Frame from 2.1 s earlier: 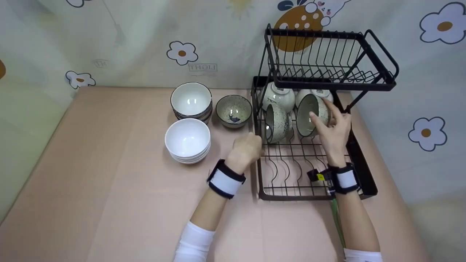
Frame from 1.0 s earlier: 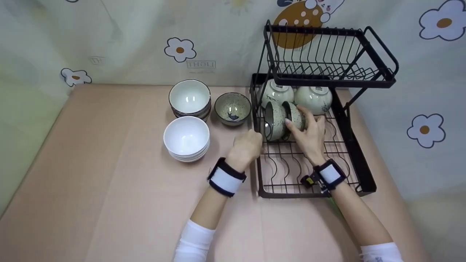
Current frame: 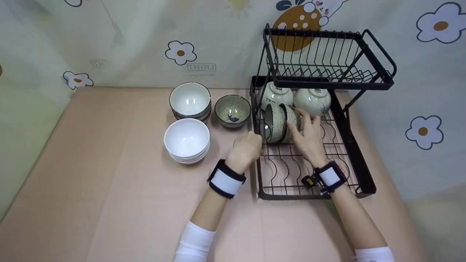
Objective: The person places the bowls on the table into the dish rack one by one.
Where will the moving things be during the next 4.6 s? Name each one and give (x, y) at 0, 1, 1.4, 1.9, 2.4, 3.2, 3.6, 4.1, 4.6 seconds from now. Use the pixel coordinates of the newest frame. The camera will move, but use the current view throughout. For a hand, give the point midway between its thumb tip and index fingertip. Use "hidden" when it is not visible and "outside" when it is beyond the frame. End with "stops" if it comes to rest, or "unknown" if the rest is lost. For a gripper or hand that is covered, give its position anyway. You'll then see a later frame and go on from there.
speckled green bowl: (233, 111) (233, 111) (233, 109) (233, 115) (234, 119) (253, 107) (281, 117) (296, 123) (299, 125)
left hand: (257, 153) (244, 123) (234, 128) (232, 133) (231, 131) (238, 125) (255, 131) (274, 138) (280, 139)
right hand: (290, 117) (302, 123) (300, 124) (299, 125) (296, 126) (302, 119) (306, 115) (305, 114) (307, 119)

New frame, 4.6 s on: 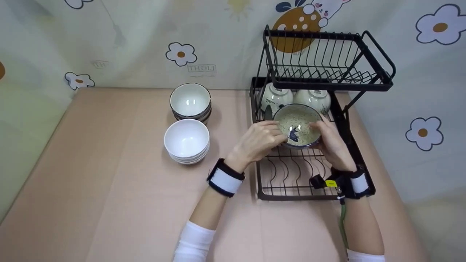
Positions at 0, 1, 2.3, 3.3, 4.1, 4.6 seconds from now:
speckled green bowl: (298, 126) (323, 116) (319, 118) (304, 121) stops
left hand: (279, 140) (259, 150) stops
right hand: (307, 120) (339, 107) (328, 108) (302, 112) (300, 114) (317, 109)

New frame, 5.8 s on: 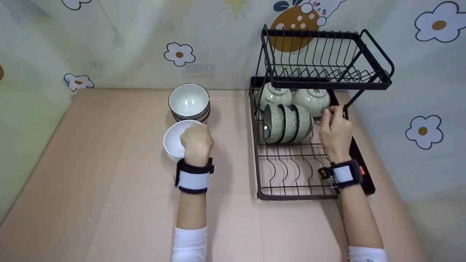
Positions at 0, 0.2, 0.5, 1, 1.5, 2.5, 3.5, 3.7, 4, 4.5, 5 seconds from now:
plain white bowl: (185, 139) (187, 139) (185, 138) (209, 114) (268, 112) (304, 117) (327, 116) (320, 120) (317, 121) stops
left hand: (200, 137) (200, 137) (196, 137) (214, 135) (258, 136) (279, 136) (252, 155) stops
right hand: (324, 112) (324, 112) (324, 112) (317, 114) (312, 111) (320, 109) (329, 109) (320, 113) (316, 115) (311, 116) (310, 117)

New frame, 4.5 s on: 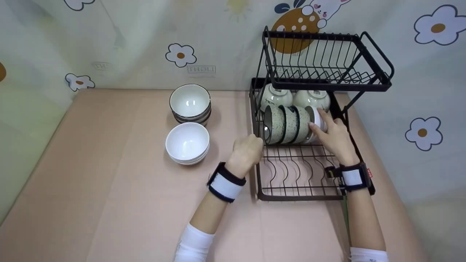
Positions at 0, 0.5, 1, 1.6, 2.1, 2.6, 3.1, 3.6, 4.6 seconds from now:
plain white bowl: (187, 142) (187, 142) (187, 142) (186, 142) (186, 142) (188, 138) (215, 117) (274, 116) (312, 113)
left hand: (253, 155) (253, 155) (244, 150) (207, 140) (205, 140) (204, 137) (220, 134) (260, 138) (267, 132)
right hand: (312, 117) (311, 118) (312, 117) (312, 115) (312, 116) (314, 115) (316, 114) (304, 116) (327, 106)

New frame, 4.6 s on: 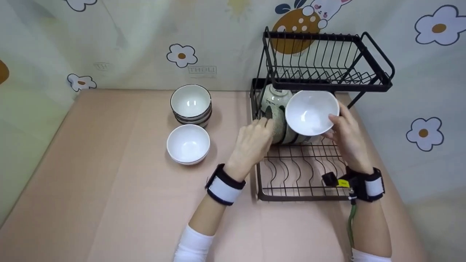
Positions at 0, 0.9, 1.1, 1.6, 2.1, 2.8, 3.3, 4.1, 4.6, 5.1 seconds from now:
plain white bowl: (312, 113) (346, 113) (346, 115) (333, 121) (326, 125) stops
left hand: (268, 132) (253, 156) (253, 156) (256, 157) (255, 157) (255, 157) (249, 154) (206, 138) stops
right hand: (327, 106) (356, 108) (350, 110) (332, 115) (323, 119) stops

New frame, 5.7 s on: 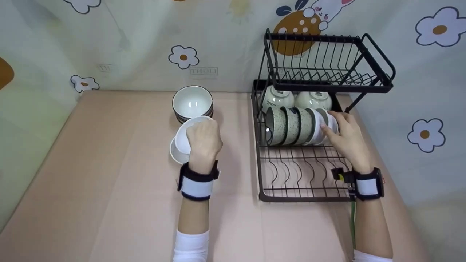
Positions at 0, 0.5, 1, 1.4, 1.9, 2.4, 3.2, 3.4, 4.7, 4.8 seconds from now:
plain white bowl: (196, 135) (235, 124) (274, 129) (282, 130) (285, 132) (293, 139) (287, 162) (285, 164) stops
left hand: (210, 138) (238, 145) (265, 152) (269, 153) (272, 153) (257, 160) (256, 162) (256, 162) (215, 143) (209, 141)
right hand: (322, 120) (310, 120) (298, 121) (296, 123) (297, 125) (299, 128) (283, 150) (282, 152) (295, 139) (295, 139)

